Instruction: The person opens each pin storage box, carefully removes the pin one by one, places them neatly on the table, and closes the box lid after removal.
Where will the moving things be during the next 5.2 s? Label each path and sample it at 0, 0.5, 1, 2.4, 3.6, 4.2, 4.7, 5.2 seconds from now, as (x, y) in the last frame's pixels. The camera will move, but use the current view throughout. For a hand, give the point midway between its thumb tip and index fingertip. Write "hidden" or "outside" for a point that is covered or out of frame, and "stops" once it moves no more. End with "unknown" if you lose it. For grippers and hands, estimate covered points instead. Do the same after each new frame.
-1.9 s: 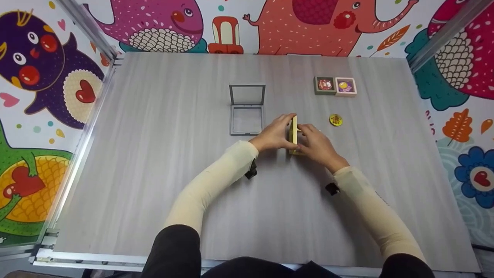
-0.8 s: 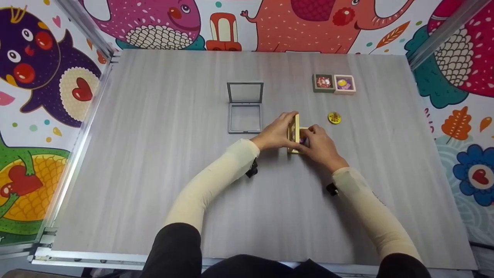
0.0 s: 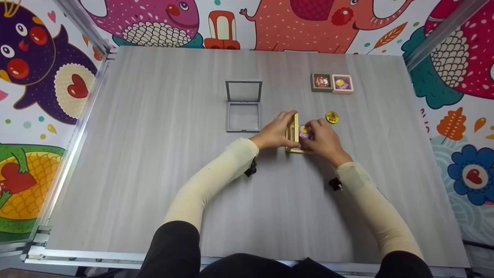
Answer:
yellow hinged pin box: (297, 135) (300, 136) (300, 136) (302, 133) (295, 131) (286, 125) (283, 118) (274, 107)
round purple and yellow pin: (305, 132) (344, 122) stops
left hand: (298, 132) (298, 132) (298, 132) (302, 135) (296, 130) (279, 112) (269, 108) (272, 133)
right hand: (306, 137) (344, 127) (343, 129) (310, 132) (305, 126) (298, 148) (289, 141) (280, 130)

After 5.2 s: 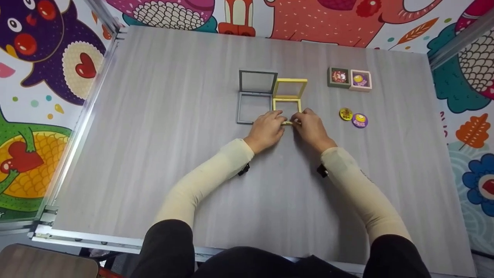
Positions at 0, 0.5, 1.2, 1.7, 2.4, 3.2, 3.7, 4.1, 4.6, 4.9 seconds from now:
green hinged pin box: (338, 77) (338, 77) (338, 77) (328, 83) (321, 115) (317, 138) (312, 140) (305, 138) (302, 131) (300, 129)
round red pin: (339, 76) (339, 76) (339, 76) (329, 83) (323, 114) (318, 137) (313, 139) (305, 138) hidden hidden
left hand: (285, 127) (281, 130) (283, 131) (282, 133) (284, 133) (288, 135) (298, 142) (302, 143) (302, 137) (302, 135)
right hand: (292, 125) (298, 117) (327, 91) (321, 99) (318, 131) (324, 142) (320, 142) (312, 138) (303, 130) (301, 129)

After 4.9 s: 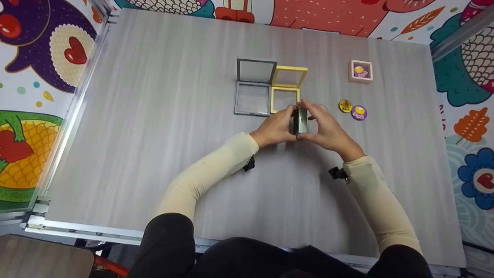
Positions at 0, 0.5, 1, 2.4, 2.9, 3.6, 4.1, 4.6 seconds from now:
right hand: (300, 121) (304, 126) (303, 132) (303, 125) (304, 126) (311, 128) (312, 129) (293, 128)

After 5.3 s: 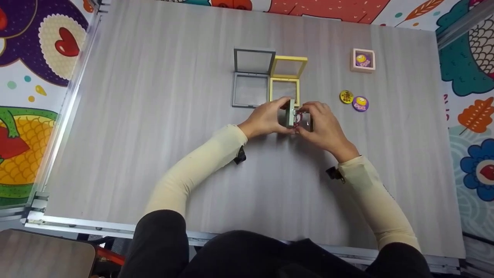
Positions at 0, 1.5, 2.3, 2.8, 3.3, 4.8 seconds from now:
round red pin: (298, 119) (318, 111) (379, 109) stops
right hand: (299, 123) (319, 116) (379, 111) (379, 112) (379, 113) (306, 142)

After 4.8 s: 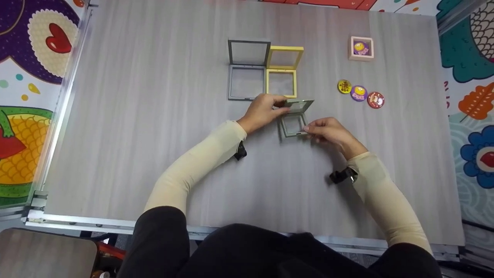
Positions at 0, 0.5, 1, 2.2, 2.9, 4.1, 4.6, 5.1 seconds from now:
green hinged pin box: (295, 118) (312, 101) (313, 78) (306, 76) stops
pink box with purple pin: (360, 48) (360, 48) (360, 48) (360, 48) (361, 47) (353, 61) (323, 85) (299, 94)
left hand: (291, 111) (288, 115) (280, 116) (274, 118) (273, 117) (276, 114) (289, 97) (296, 100)
right hand: (304, 133) (316, 118) (317, 95) (312, 93) (359, 60) (351, 74) (324, 96) (299, 104)

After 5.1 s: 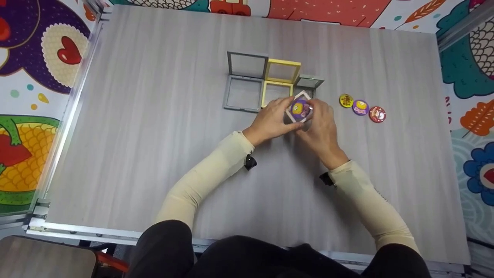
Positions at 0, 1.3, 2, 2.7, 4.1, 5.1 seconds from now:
pink box with purple pin: (300, 109) (294, 120) (293, 126) stops
left hand: (298, 114) (297, 123) (299, 130) (296, 131) (294, 133) (296, 128)
right hand: (301, 117) (299, 122) (295, 128) (291, 130) (289, 131) (297, 134)

